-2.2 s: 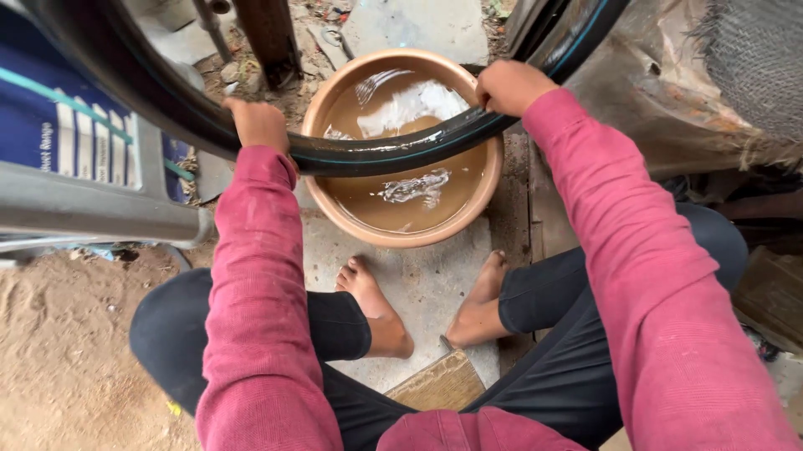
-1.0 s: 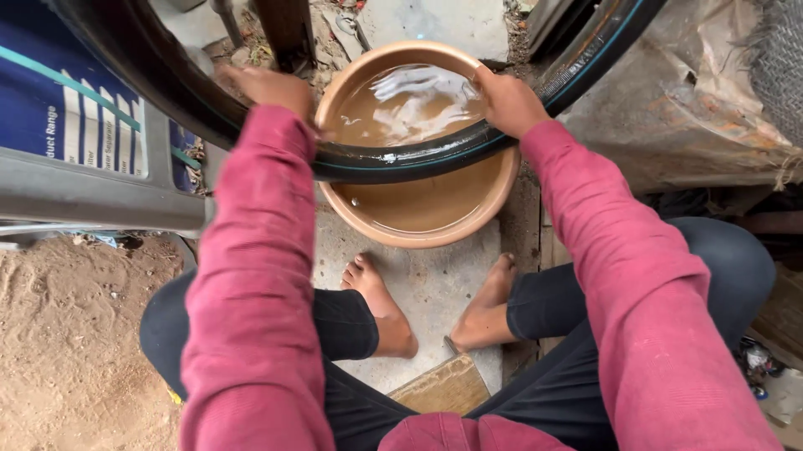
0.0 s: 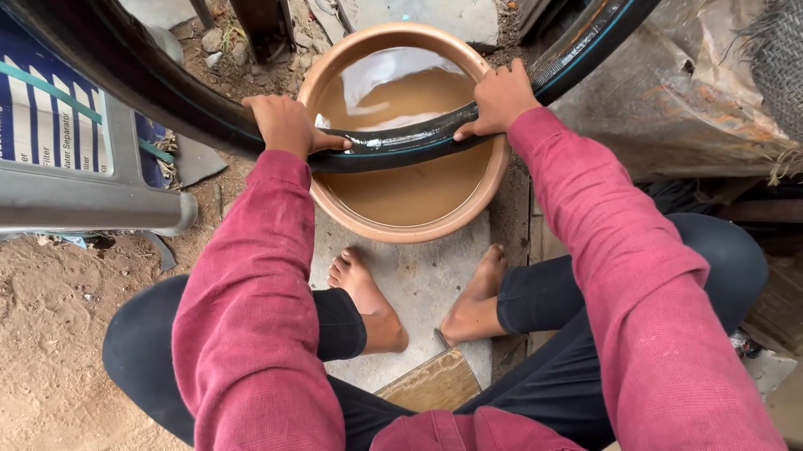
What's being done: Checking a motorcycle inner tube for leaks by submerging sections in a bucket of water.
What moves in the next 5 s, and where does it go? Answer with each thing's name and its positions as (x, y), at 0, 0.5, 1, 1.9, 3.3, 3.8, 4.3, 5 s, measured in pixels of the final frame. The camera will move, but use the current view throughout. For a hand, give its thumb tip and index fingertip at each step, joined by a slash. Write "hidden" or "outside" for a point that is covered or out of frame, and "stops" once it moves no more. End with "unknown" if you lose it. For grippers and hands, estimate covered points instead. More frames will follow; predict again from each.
black inner tube with blue stripe: (395, 148) (393, 149) (395, 153) (394, 154) (402, 152) (382, 164) (384, 161) (378, 165)
left hand: (348, 155)/(284, 121) (349, 158)/(290, 121) (348, 156)/(289, 103) (336, 148)/(292, 86) (372, 145)/(356, 121) (402, 152)/(407, 156) (409, 154)/(406, 153) (418, 162)/(406, 155)
right hand: (458, 145)/(498, 101) (448, 139)/(486, 102) (445, 143)/(479, 108) (440, 141)/(472, 109) (442, 142)/(470, 108) (445, 156)/(478, 125) (447, 95)/(449, 96) (406, 118)/(408, 139)

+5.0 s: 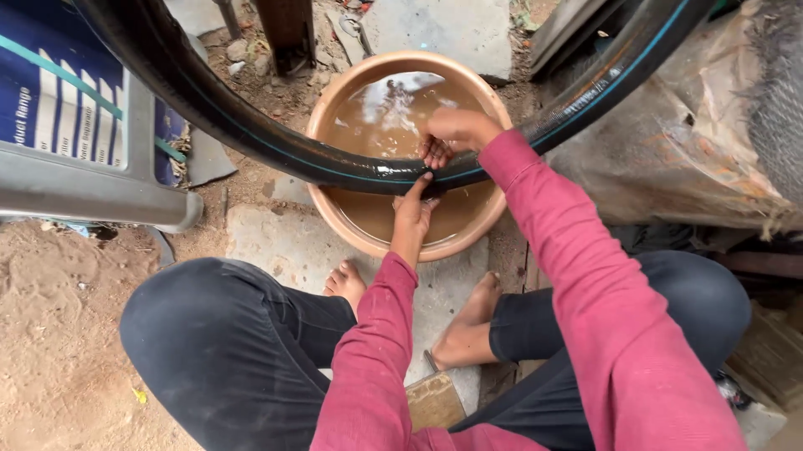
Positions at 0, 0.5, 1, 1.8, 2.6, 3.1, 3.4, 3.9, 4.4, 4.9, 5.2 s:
right hand: (422, 133)/(423, 154) (433, 136)/(429, 149) (445, 144)/(438, 133) (432, 112)/(427, 119) (437, 157)/(432, 152) (436, 158)/(432, 154) (432, 158)/(432, 156) stops

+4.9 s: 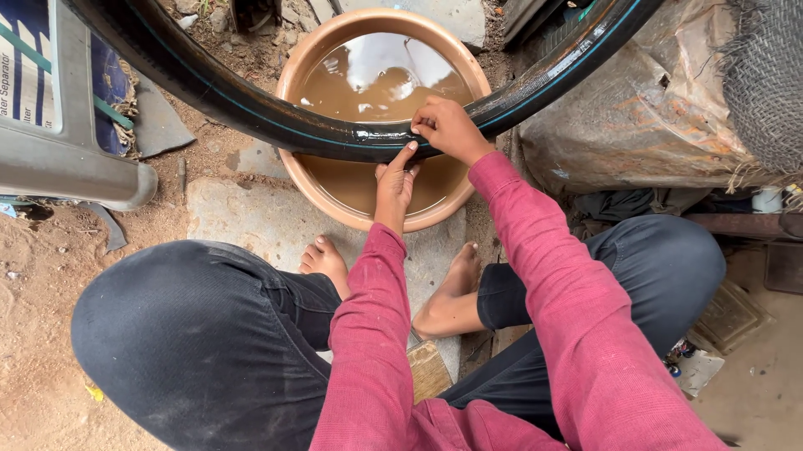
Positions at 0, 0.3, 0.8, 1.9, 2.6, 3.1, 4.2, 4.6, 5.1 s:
black inner tube with blue stripe: (376, 142) (376, 142) (391, 149) (371, 149) (388, 145) (382, 143) (387, 154) stops
left hand: (414, 146)/(404, 139) (414, 147)/(405, 138) (366, 134)/(368, 138) (254, 108)/(207, 101) (327, 138)/(281, 83) (315, 148)/(281, 102) (327, 148)/(307, 120) stops
right hand: (414, 130)/(415, 125) (415, 130)/(416, 125) (507, 47)/(522, 42) (445, 160)/(448, 117) (440, 128)/(471, 102) (444, 144)/(480, 99) (437, 151)/(478, 113) stops

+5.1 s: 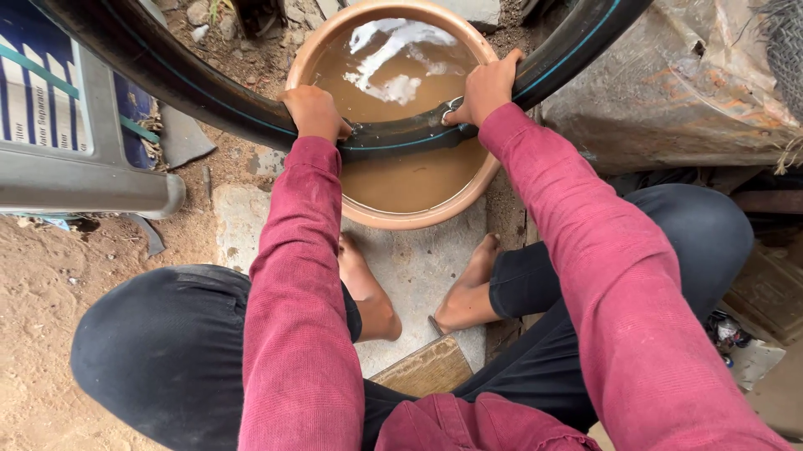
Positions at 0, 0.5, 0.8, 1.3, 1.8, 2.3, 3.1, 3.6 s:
black inner tube with blue stripe: (395, 137) (400, 136) (399, 139) (375, 140) (354, 134) (379, 132) (399, 131) (400, 136)
left hand: (341, 137)/(316, 110) (339, 134)/(308, 106) (332, 137)/(288, 94) (262, 123)/(214, 75) (189, 22)/(171, 9) (340, 163)/(330, 122) (354, 157)/(328, 123) (361, 146)/(334, 120)
right hand: (449, 129)/(493, 87) (478, 122)/(514, 45) (544, 81)/(543, 54) (476, 130)/(485, 95) (417, 115)/(447, 103) (408, 75)/(426, 64) (452, 122)/(481, 95) (447, 132)/(478, 101)

